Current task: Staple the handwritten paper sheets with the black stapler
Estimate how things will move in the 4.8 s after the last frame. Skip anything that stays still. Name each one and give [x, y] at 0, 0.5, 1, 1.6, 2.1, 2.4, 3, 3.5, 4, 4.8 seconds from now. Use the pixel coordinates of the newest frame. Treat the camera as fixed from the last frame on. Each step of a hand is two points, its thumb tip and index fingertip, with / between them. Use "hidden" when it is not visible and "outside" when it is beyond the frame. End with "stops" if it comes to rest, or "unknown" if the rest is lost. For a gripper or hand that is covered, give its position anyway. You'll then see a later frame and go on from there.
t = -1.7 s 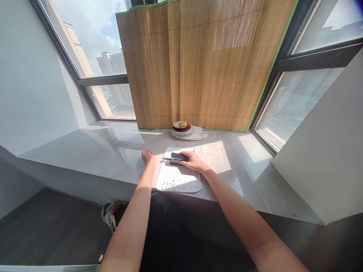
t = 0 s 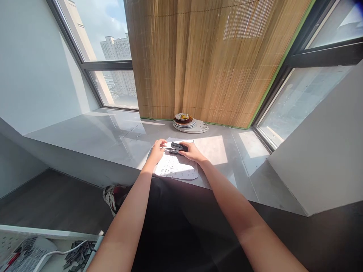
black stapler: [178, 148] [178, 149] [179, 148] [179, 147] [178, 147] [193, 139] [207, 143] [206, 143] [205, 142] [185, 150]
left hand: [166, 148]/[167, 144] [167, 148]/[167, 145] [166, 148]/[165, 145] [172, 151]/[169, 145] [165, 148]/[167, 146] [167, 150]/[170, 149] [169, 150]/[172, 149] [190, 150]/[188, 147] [188, 151]/[187, 147] [173, 146]/[177, 141]
right hand: [180, 152]/[176, 146] [180, 152]/[176, 146] [180, 151]/[176, 145] [179, 149]/[176, 143] [179, 149]/[178, 144] [192, 141]/[192, 138] [208, 143]/[207, 139] [208, 144]/[206, 140] [206, 143]/[204, 138] [184, 152]/[182, 146]

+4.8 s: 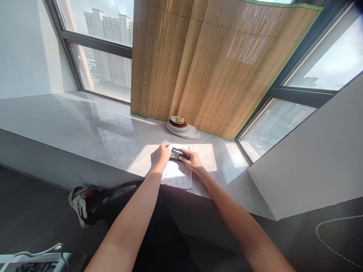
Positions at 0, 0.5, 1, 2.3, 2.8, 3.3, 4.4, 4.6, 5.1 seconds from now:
strip of staples: hidden hidden hidden hidden hidden [183, 148] [210, 152] stops
left hand: [167, 149]/[171, 144] [166, 149]/[169, 144] [165, 143]/[169, 143] [169, 145]/[170, 141] [172, 140]/[170, 137] [189, 152]/[186, 146] [160, 146]/[161, 145] [159, 147]/[160, 148] [165, 143]/[165, 143]
right hand: [179, 157]/[178, 150] [180, 157]/[179, 151] [190, 151]/[186, 152] [185, 155]/[179, 155] [182, 156]/[183, 154] [186, 154]/[181, 154] [185, 158]/[184, 152] [185, 158]/[185, 152] [185, 158]/[185, 154]

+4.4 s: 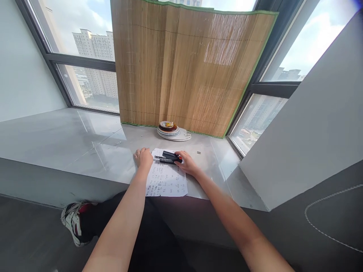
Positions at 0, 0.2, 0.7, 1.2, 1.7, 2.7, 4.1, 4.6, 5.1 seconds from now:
short strip of staples: hidden hidden hidden [156, 149] [157, 151] [158, 156] [159, 157] [159, 158] hidden
left hand: [150, 153]/[151, 152] [149, 153]/[151, 154] [154, 149]/[153, 149] [156, 149]/[158, 146] [159, 151]/[158, 151] [161, 156]/[159, 155] [160, 157]/[161, 157] [160, 159]/[161, 158] [165, 157]/[163, 152]

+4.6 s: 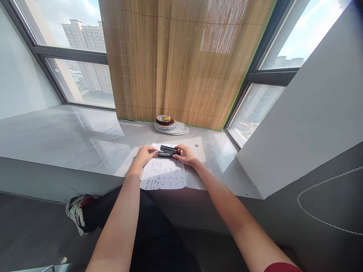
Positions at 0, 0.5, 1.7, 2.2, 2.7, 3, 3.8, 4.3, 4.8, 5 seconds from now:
black stapler: [168, 152] [172, 150] [196, 145] [195, 148] [196, 148] [196, 148] [188, 145] stops
handwritten paper sheets: [164, 168] [164, 168] [171, 165] [170, 164] [171, 164] [171, 164] [173, 175] stops
left hand: [157, 153]/[159, 152] [161, 151]/[160, 146] [184, 163]/[184, 157] [184, 163]/[187, 156] [180, 163]/[186, 158] [181, 163]/[187, 157] [183, 164]/[184, 155] stops
right hand: [173, 156]/[173, 151] [176, 152]/[175, 149] [198, 143]/[196, 141] [195, 148]/[192, 145] [193, 148]/[190, 144] [193, 148]/[190, 144] [186, 144]/[181, 140] stops

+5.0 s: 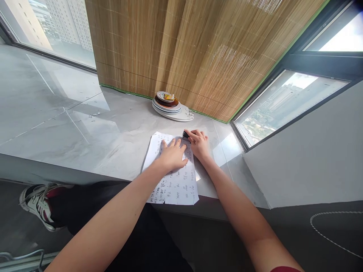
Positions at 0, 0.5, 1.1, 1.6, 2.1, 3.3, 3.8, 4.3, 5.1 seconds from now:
black stapler: [187, 135] [186, 137] [198, 131] [170, 143] [199, 152] [199, 152] [199, 152] [199, 152] [170, 145]
handwritten paper sheets: [171, 169] [172, 167] [171, 166] [170, 172] [197, 172] [183, 171] [134, 155] [136, 156] [166, 169]
left hand: [187, 159]/[186, 150] [187, 159]/[184, 150] [186, 158]/[184, 146] [150, 136]/[159, 132] [157, 139]/[166, 137] [231, 246]/[225, 241] unknown
right hand: [192, 138]/[184, 131] [189, 140]/[181, 134] [204, 133]/[202, 122] [172, 147]/[169, 137] [215, 138]/[208, 137] [196, 146]/[196, 137] [147, 126]/[149, 120] [149, 128]/[153, 118] [175, 138]/[173, 138]

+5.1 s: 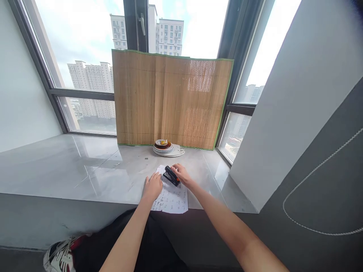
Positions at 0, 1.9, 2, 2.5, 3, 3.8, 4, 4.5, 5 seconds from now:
black stapler: [171, 176] [172, 177] [171, 177] [170, 177] [156, 179] [162, 179] [174, 179] stops
short strip of staples: hidden hidden hidden hidden hidden [151, 176] [150, 177] [153, 174] [190, 161]
left hand: [160, 180]/[163, 175] [144, 169]/[148, 164] [144, 169]/[149, 164] [138, 171]/[145, 164] [136, 174]/[148, 167] [140, 170]/[152, 163] [140, 169]/[152, 163] [138, 169]/[150, 163] [134, 174]/[138, 172]
right hand: [172, 169]/[171, 169] [176, 172]/[177, 167] [173, 175]/[174, 168] [170, 180]/[170, 172] [164, 176]/[160, 178] [163, 173]/[163, 172] [150, 177]/[150, 177] [156, 173]/[158, 172] [190, 161]/[193, 161]

